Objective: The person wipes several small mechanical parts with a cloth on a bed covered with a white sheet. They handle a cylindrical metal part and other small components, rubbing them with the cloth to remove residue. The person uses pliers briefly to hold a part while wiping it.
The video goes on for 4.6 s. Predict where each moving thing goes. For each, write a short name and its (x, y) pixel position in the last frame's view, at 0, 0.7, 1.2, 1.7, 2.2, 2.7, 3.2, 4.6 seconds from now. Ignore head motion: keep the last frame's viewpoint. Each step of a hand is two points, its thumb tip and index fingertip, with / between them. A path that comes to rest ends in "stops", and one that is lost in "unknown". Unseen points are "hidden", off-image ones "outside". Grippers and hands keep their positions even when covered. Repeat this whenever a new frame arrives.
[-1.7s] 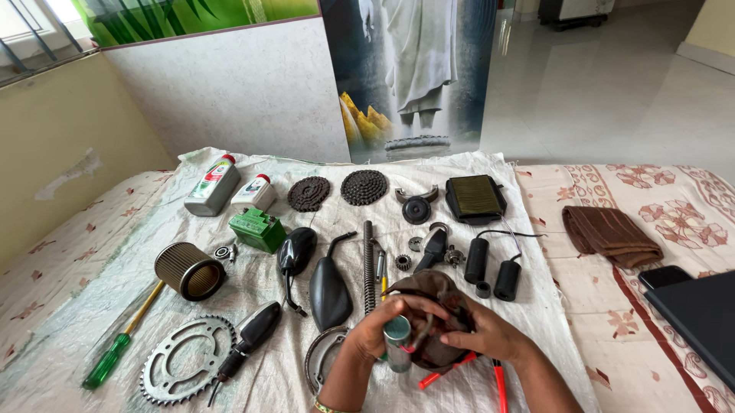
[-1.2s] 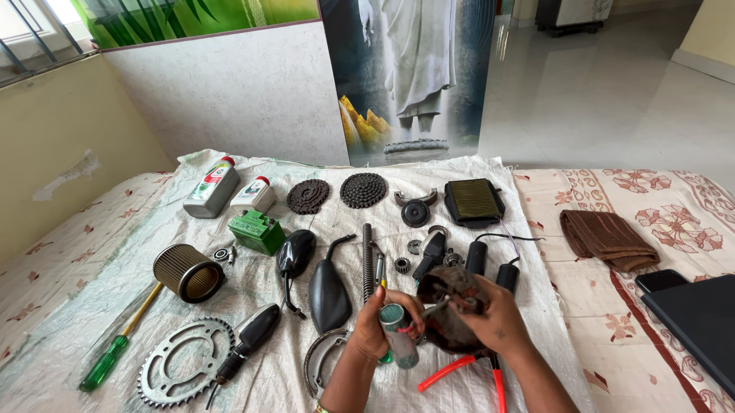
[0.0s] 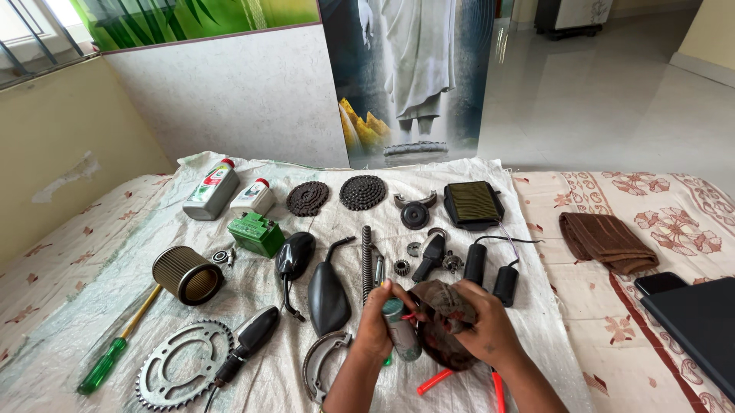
dirty brown rag: (443, 321) (480, 294) (441, 328) (474, 294) (436, 320) (476, 284) (438, 299) (446, 329)
silver cylinder with green end: (401, 329) (359, 308) (397, 324) (362, 305) (401, 296) (416, 292) (395, 277) (426, 296)
left hand: (384, 281)/(405, 304) (317, 275)/(343, 276) (373, 275)/(391, 277) (313, 276)/(336, 272) (391, 276)/(404, 272) (424, 292)/(419, 278) (403, 281)/(397, 268) (414, 287)/(423, 278)
right hand: (443, 321)/(444, 292) (481, 288)/(490, 271) (432, 333)/(437, 309) (469, 287)/(476, 269) (419, 330)/(424, 298) (473, 282)/(473, 268) (445, 311)/(442, 301) (445, 315)/(437, 304)

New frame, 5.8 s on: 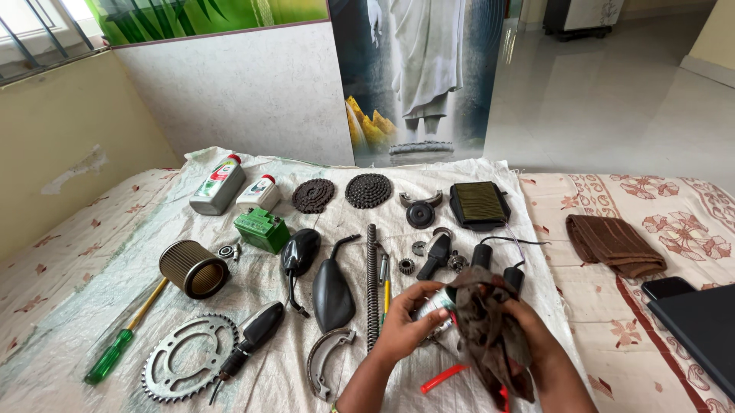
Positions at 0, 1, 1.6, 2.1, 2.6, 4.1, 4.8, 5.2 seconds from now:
dirty brown rag: (489, 330) (476, 323) (497, 306) (504, 297) (505, 297) (508, 295) (457, 306) (471, 301)
silver cylinder with green end: (435, 310) (425, 297) (393, 288) (427, 286) (435, 295) (453, 312) (450, 305) (448, 301)
left hand: (448, 314)/(447, 290) (432, 297)/(429, 284) (384, 273)/(383, 261) (438, 294)/(423, 271) (442, 313)/(432, 288) (451, 325)/(442, 297) (447, 333)/(439, 313) (385, 275)/(386, 258)
right hand: (497, 299)/(476, 289) (468, 309)/(464, 285) (509, 276)/(506, 264) (525, 270)/(521, 259) (526, 271)/(523, 261) (530, 271)/(529, 261) (446, 297)/(452, 277) (461, 287)/(465, 265)

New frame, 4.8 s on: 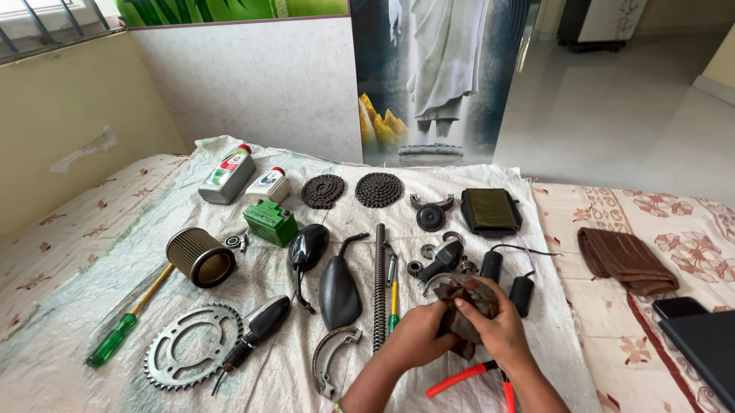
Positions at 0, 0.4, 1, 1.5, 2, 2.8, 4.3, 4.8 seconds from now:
dirty brown rag: (466, 311) (481, 308) (523, 261) (514, 271) (490, 267) (468, 273) (548, 383) (548, 383)
round black disc part: (430, 217) (430, 217) (447, 203) (422, 221) (477, 293) hidden (495, 364) (495, 364)
black SISA notebook: (710, 353) (710, 353) (710, 353) (710, 353) (710, 353) (710, 353) outside outside
left hand: (457, 337)/(450, 317) (398, 275)/(400, 258) (439, 211)/(440, 184) (432, 224)/(417, 213) (467, 273)/(481, 265) (448, 270)/(468, 266) (702, 394)/(664, 376) (727, 309)/(700, 302)
right hand: (458, 301)/(464, 282) (473, 292)/(478, 270) (527, 242)/(536, 227) (519, 250)/(525, 237) (489, 268)/(491, 250) (468, 291)/(472, 257) outside (729, 339)/outside

